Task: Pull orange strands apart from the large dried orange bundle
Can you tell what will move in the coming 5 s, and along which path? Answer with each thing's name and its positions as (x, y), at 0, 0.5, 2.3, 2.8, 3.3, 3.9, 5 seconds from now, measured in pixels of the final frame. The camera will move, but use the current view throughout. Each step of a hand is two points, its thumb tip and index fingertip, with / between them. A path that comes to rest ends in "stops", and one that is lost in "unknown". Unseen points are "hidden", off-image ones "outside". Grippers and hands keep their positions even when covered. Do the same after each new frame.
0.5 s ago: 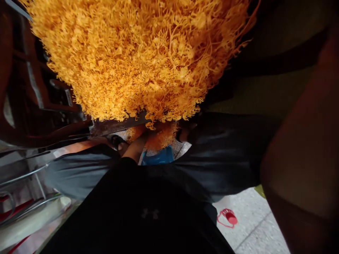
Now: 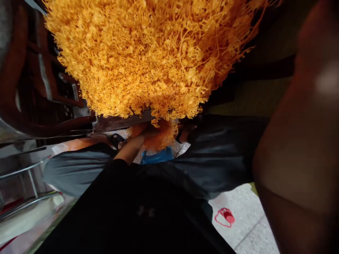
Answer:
small clump of orange strands: hidden hidden hidden hidden hidden (64, 147) (67, 167)

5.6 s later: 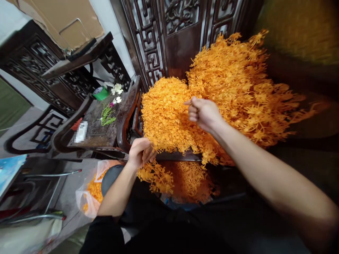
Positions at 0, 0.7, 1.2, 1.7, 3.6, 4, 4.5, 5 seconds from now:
small clump of orange strands: (155, 174) (169, 157) (180, 166) (172, 161) (154, 155) (151, 150) (155, 149) (160, 152)
left hand: (152, 141)/(145, 154) (169, 133)/(170, 142) (172, 134)/(171, 148) (160, 131)/(161, 144) (148, 135)/(148, 137) (152, 125)/(152, 130) (155, 138)/(153, 141) (150, 127)/(156, 138)
right hand: (184, 100)/(183, 106) (187, 116)/(163, 127) (197, 89)/(193, 105) (172, 112)/(174, 123) unknown

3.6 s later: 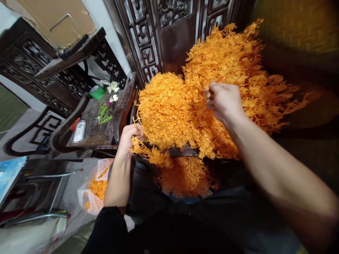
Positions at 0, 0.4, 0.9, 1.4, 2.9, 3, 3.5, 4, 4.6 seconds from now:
small clump of orange strands: (151, 152) (148, 147) (151, 145) (156, 148) (167, 160) (165, 168) (163, 171) (159, 172) (153, 163)
left hand: (145, 132)/(145, 134) (148, 122)/(149, 127) (151, 135)/(149, 138) (146, 124)/(152, 135) (171, 140)/(168, 143) (169, 144)/(166, 145) (172, 152)/(168, 152) (171, 160)/(169, 161) (161, 146)/(160, 147)

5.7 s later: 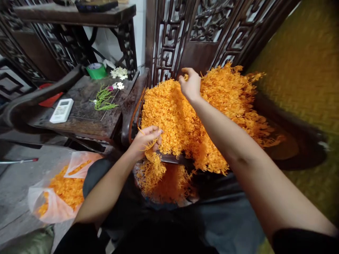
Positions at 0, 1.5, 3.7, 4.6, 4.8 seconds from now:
small clump of orange strands: (151, 166) (193, 166) (158, 136) (159, 137) (150, 139)
left hand: (164, 131)/(161, 135) (170, 146)/(164, 141) (162, 139)/(155, 139) (161, 141)/(152, 143) (156, 136)/(148, 139)

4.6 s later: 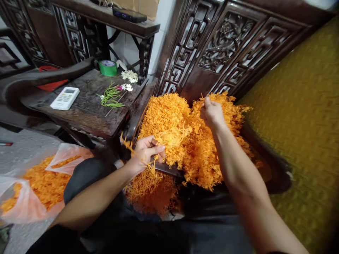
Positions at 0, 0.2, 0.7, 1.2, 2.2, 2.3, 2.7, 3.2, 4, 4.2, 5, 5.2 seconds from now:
small clump of orange strands: (164, 143) (155, 143) (157, 145) (163, 141) (170, 150) (168, 149) (158, 146) (153, 147) (164, 151) (163, 156) (161, 147) (156, 160)
left hand: (166, 146)/(156, 146) (163, 141)/(153, 143) (162, 144)/(152, 146) (165, 146)/(156, 146) (171, 143)/(162, 143) (171, 142)/(160, 143) (169, 145)/(159, 144) (163, 139)/(154, 139) (168, 148)/(161, 149) (163, 149)/(161, 149) (165, 147)/(158, 148) (163, 148)/(155, 148)

